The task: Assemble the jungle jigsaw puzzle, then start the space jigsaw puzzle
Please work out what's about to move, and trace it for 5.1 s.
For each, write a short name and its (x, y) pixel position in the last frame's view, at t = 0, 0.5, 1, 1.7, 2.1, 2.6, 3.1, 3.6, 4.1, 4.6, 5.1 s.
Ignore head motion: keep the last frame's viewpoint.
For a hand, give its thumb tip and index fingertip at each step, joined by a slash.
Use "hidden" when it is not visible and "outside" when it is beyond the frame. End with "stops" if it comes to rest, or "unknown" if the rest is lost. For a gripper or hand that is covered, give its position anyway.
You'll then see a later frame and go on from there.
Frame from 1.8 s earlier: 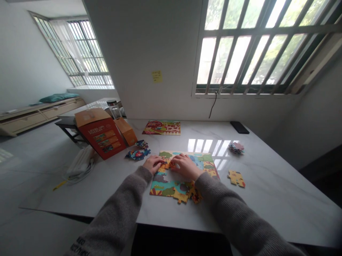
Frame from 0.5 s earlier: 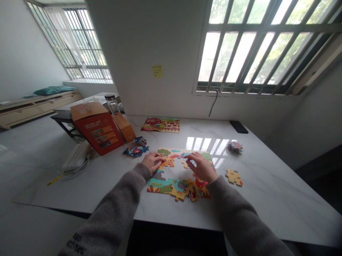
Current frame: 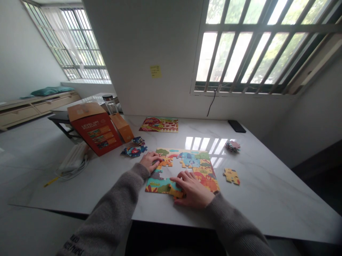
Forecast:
teal and grey puzzle piece: (177, 190) (177, 189) (186, 166) (180, 166) (187, 160) (182, 163) (182, 162) (184, 162) (185, 162) (178, 170) (163, 174)
left hand: (159, 162)/(162, 161) (159, 162)/(162, 161) (186, 172)/(185, 168) (183, 161)/(183, 156) (183, 160)/(183, 155) (180, 157)/(179, 156) (173, 150)/(176, 152) (183, 163)/(177, 163) (185, 166)/(179, 164) (155, 165)/(158, 165) (152, 173)/(159, 173)
right hand: (176, 202)/(170, 179) (178, 200)/(169, 179) (185, 175)/(185, 157) (185, 170)/(184, 163) (190, 163)/(192, 167) (188, 171)/(185, 161) (188, 169)/(187, 159) (193, 167)/(186, 162) (188, 170)/(185, 161) (181, 175)/(177, 167) (169, 177)/(165, 172)

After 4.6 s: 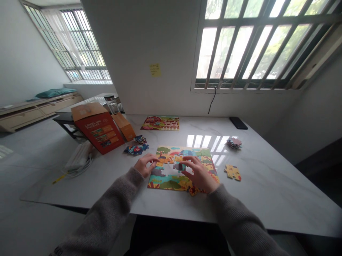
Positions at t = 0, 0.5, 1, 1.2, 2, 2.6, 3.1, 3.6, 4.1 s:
teal and grey puzzle piece: (180, 167) (164, 171) (164, 171) (164, 171) (167, 172) stops
yellow and brown puzzle piece: (192, 190) (192, 190) (192, 190) (192, 190) (192, 190) (194, 187) (190, 173) (183, 155) (180, 156)
left hand: (156, 162)/(160, 162) (154, 170)/(160, 170) (156, 171)/(162, 171) (156, 171)/(162, 171) (158, 171)/(163, 171) (158, 170)/(163, 171) (160, 166)/(163, 166) (179, 151)/(177, 153) (178, 152)/(176, 153)
right hand: (183, 171)/(179, 164) (170, 173)/(167, 169) (169, 173)/(166, 170) (169, 173)/(165, 171) (195, 173)/(189, 171) (192, 194)/(188, 178) (196, 174)/(196, 175) (188, 155)/(189, 156) (185, 162)/(185, 148)

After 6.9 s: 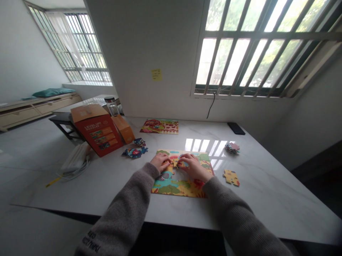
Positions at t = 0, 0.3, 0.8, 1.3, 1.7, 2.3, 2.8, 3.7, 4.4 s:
yellow puzzle piece with red spots: (231, 178) (231, 178) (231, 178) (231, 178) (231, 178) (233, 177) (206, 172) (181, 163) (181, 157)
left hand: (169, 163)/(171, 163) (169, 163)/(171, 163) (169, 163)/(171, 163) (170, 164)/(172, 163) (170, 164)/(172, 163) (170, 164)/(172, 163) (172, 162)/(174, 162) (177, 157)/(178, 158) (179, 160)/(177, 162)
right hand: (181, 167)/(178, 164) (180, 166)/(178, 164) (181, 167)/(177, 164) (188, 164)/(184, 159) (226, 175)/(221, 169) (233, 176)/(233, 171) (210, 168)/(212, 170) (184, 165)/(182, 157) (186, 162)/(185, 154)

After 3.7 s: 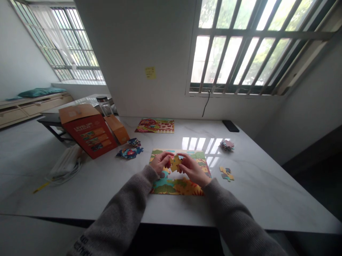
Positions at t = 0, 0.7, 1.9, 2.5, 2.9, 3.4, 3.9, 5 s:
yellow puzzle piece with red spots: (175, 163) (176, 157) (175, 162) (183, 173) stops
left hand: (172, 156)/(173, 157) (175, 160)/(172, 162) (173, 159)/(170, 163) (177, 165)/(176, 168) (178, 170)/(180, 173) (179, 174)/(182, 177) (180, 177)/(184, 179) (177, 173)/(184, 165)
right hand: (179, 164)/(177, 156) (181, 161)/(180, 153) (180, 169)/(177, 157) (187, 180)/(186, 172) (187, 179)/(185, 172) (188, 178)/(184, 174) (187, 178)/(184, 174) (225, 176)/(229, 169)

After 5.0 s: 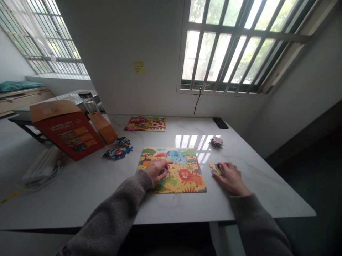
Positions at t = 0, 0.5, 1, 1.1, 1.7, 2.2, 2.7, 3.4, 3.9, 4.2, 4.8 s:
jungle jigsaw puzzle: (170, 169) (170, 169) (170, 169) (170, 169) (170, 169) (170, 169) (170, 169) (170, 169) (170, 169) (170, 169) (179, 162)
yellow puzzle piece with blue figure: (216, 169) (209, 167) (171, 156) (169, 157) (162, 160) (165, 164) (162, 170) (164, 169) (165, 169) (165, 169) hidden
left hand: (167, 171)/(175, 163) (167, 169)/(174, 161) (163, 157)/(166, 154) (160, 154)/(164, 153) (161, 153)/(158, 158) (160, 154)/(157, 161) (157, 158)/(158, 159) (162, 166)/(163, 167) (141, 179)/(142, 168) (135, 195)/(139, 176) (154, 180)/(155, 169)
right hand: (215, 172)/(218, 164) (211, 163)/(215, 164) (174, 153)/(174, 152) (172, 154)/(172, 153) (168, 165)/(165, 155) (169, 170)/(165, 162) (170, 176)/(167, 171) (169, 175)/(164, 173) (181, 184)/(177, 179) (186, 191)/(181, 182) (197, 181)/(192, 174)

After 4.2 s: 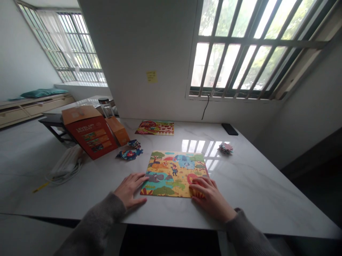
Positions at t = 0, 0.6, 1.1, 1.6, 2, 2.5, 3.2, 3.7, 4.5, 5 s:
jungle jigsaw puzzle: (177, 173) (187, 166) (194, 160) (196, 153) (195, 150) (195, 146) (196, 143) (193, 133) (191, 128) (190, 127)
left hand: (145, 196)/(148, 178) (163, 183)/(164, 172) (173, 175)/(172, 165) (178, 165)/(176, 157) (179, 161)/(177, 154) (181, 157)/(179, 151) (184, 164)/(184, 157) (184, 150)/(183, 145) (183, 141)/(182, 138) (182, 140)/(182, 137)
right hand: (194, 196)/(189, 187) (205, 187)/(200, 179) (211, 176)/(205, 173) (212, 167)/(206, 164) (211, 163)/(206, 161) (210, 160)/(205, 158) (204, 163)/(202, 157) (200, 149)/(199, 148) (197, 141)/(196, 139) (197, 140)/(195, 137)

